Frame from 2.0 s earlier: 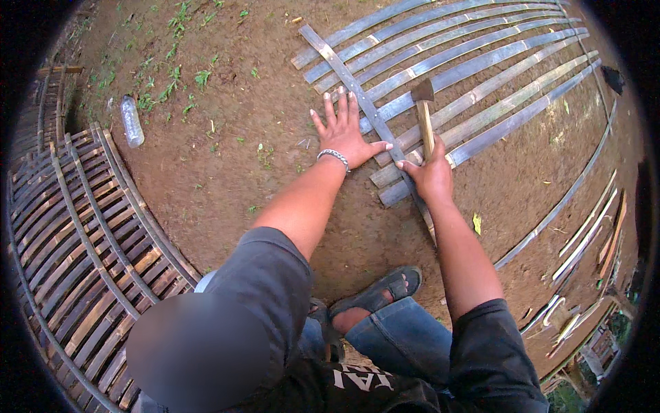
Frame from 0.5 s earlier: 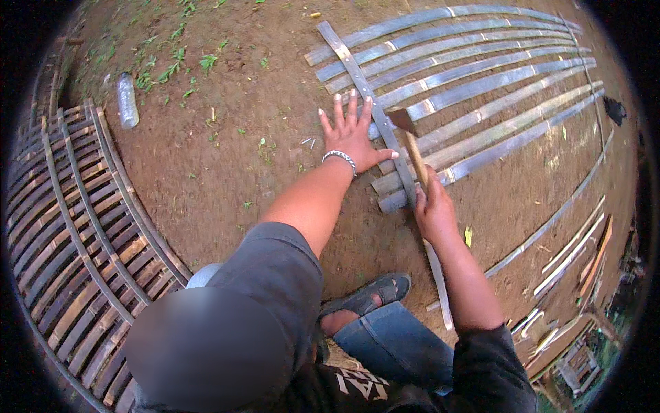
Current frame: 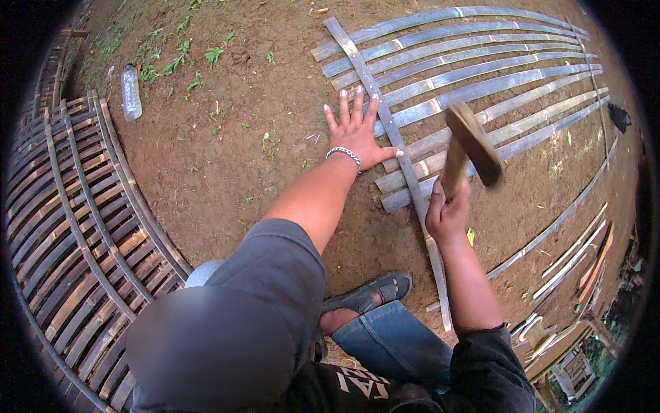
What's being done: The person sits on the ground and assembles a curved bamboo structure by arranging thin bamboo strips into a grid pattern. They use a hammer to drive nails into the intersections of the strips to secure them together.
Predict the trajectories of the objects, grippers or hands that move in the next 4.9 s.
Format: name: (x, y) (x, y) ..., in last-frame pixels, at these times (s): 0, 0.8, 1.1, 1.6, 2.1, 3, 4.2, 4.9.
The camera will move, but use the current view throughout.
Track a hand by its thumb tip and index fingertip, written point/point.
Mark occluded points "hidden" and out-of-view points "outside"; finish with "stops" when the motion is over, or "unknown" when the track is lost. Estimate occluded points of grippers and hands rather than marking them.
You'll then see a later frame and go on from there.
wooden-handled hatchet: (461, 153) (408, 149) (411, 142) (453, 179) (451, 176) (446, 176) (430, 177) (430, 177)
small metal nail: hidden hidden (335, 122) (322, 146) hidden hidden hidden hidden
right hand: (430, 187)/(440, 164) (428, 183)/(433, 156) (430, 186)/(432, 162) (419, 213)/(451, 200) (419, 212)/(452, 198) (417, 211)/(448, 196) (417, 221)/(445, 197) (416, 220)/(444, 199)

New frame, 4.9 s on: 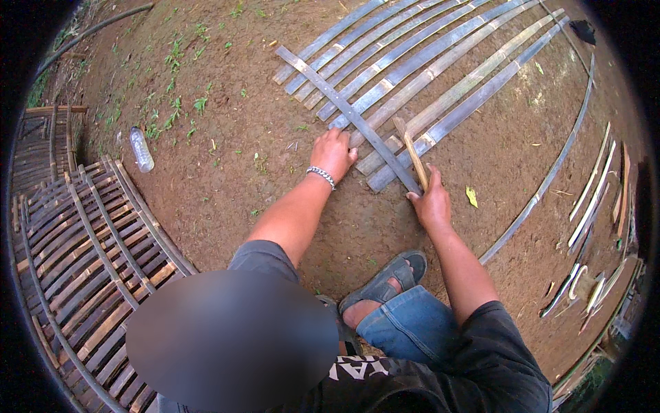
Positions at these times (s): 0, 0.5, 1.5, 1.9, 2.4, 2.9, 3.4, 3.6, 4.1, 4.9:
wooden-handled hatchet: (410, 151) (414, 147) (411, 149) (412, 149) (412, 150) (413, 149) (403, 151) (405, 152) (399, 153) (393, 153)
left hand: (355, 151)/(345, 137) (348, 155)/(336, 143) (353, 152)/(343, 145) (354, 153)/(342, 145) (351, 152)/(341, 144) (346, 145)/(341, 137) (337, 148)/(336, 147) (331, 144)/(330, 148) (349, 152)/(347, 150) (345, 151)/(349, 141)
right hand: (412, 195)/(431, 166) (410, 196)/(430, 169) (411, 196)/(429, 170) (411, 195)/(429, 169) (410, 195)/(428, 170) (409, 197)/(428, 173) (403, 198)/(420, 178) (405, 196)/(422, 177) (405, 190)/(415, 183) (412, 192)/(418, 186)

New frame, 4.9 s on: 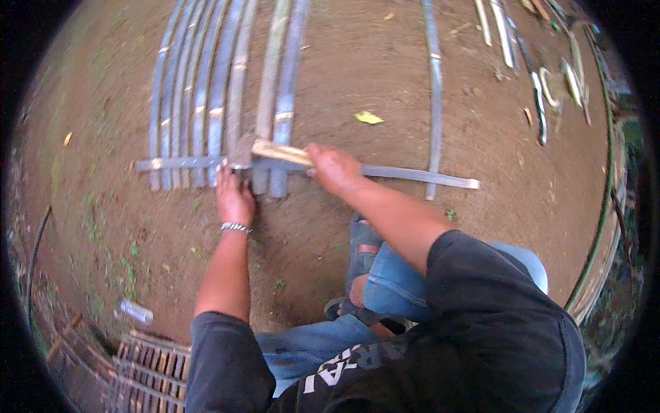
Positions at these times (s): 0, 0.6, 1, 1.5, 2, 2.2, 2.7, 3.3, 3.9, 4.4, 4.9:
wooden-handled hatchet: (274, 152) (288, 145) (288, 145) (294, 145) (295, 144) (296, 144) (297, 144) (267, 150) (266, 146) (267, 150) (283, 123)
small metal nail: hidden (234, 165) (237, 160) stops
left hand: (244, 184)/(239, 174) (239, 163)/(235, 163) (240, 159)/(236, 161) stops
right hand: (318, 165)/(319, 155) (319, 171)/(322, 147) (321, 170)/(323, 147) (323, 170)/(326, 148) (323, 170)/(326, 147) (324, 169)/(327, 147) (324, 169)/(328, 147) (308, 171)/(299, 153) (308, 168)/(294, 148) (310, 169)/(294, 149) (309, 163)/(310, 137)

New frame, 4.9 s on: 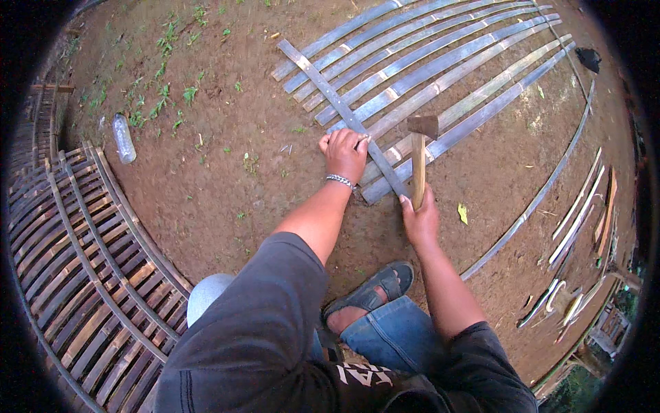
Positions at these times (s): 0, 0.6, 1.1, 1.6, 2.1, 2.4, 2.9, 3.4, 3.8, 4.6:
wooden-handled hatchet: (419, 155) (421, 161) (392, 161) (402, 148) (389, 161) (392, 163) (418, 162) (411, 150) (446, 172) (439, 169)
left hand: (367, 142)/(361, 140) (382, 164)/(346, 108) unknown
right hand: (406, 199)/(423, 183) (406, 199)/(423, 184) (408, 205)/(412, 182) (414, 195)/(419, 171) (410, 198)/(415, 177) (411, 199)/(415, 178) (416, 192)/(421, 169) (419, 196)/(426, 174) (422, 204)/(429, 199) (419, 202)/(429, 192)

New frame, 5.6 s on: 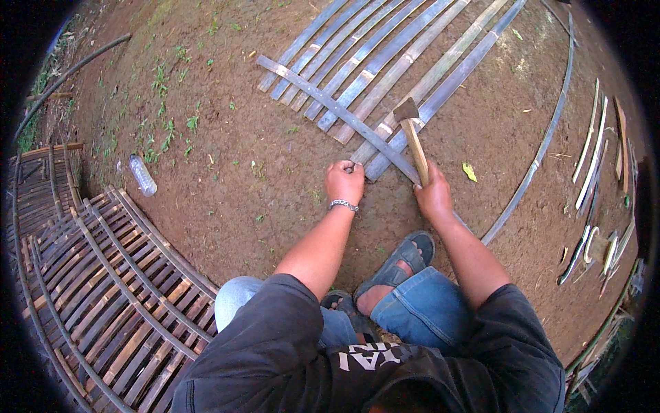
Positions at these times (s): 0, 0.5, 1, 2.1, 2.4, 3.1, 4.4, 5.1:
small metal nail: (351, 167) (355, 156) hidden hidden hidden (339, 161) (355, 150) (367, 150)
left hand: (358, 165)/(350, 167) (359, 154)/(352, 158) (363, 160)/(349, 151) (362, 159)/(349, 152) (362, 160)/(349, 153) (346, 164)/(338, 156) (357, 149)/(354, 150) (367, 151)/(363, 149)

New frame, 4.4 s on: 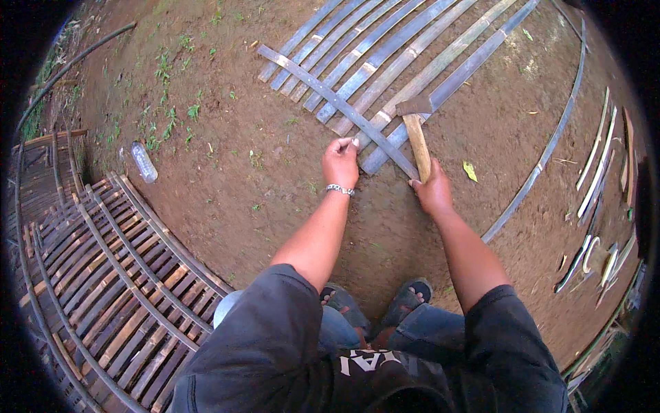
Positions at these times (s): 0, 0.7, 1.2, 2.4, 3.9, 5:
small metal nail: (353, 142) (365, 143) hidden (359, 147) (372, 133) (391, 143)
left hand: (355, 142)/(352, 142) (365, 145)/(361, 143) (358, 154)/(357, 152) (361, 148)/(359, 145) (371, 136)/(368, 133) (390, 152)/(391, 145)

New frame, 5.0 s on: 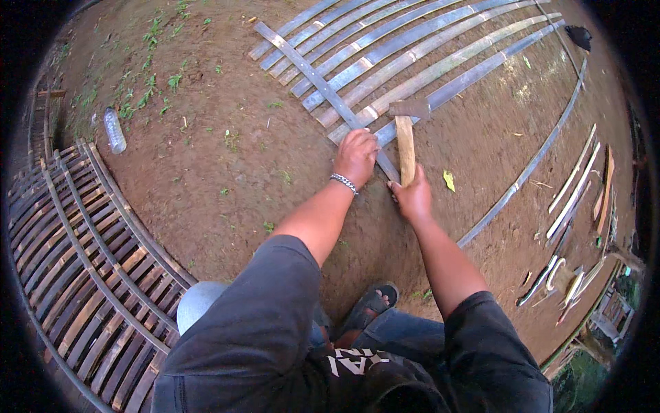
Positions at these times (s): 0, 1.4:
wooden-handled hatchet: (405, 137) (426, 129)
right hand: (391, 183)/(411, 167) (415, 181)/(426, 166)

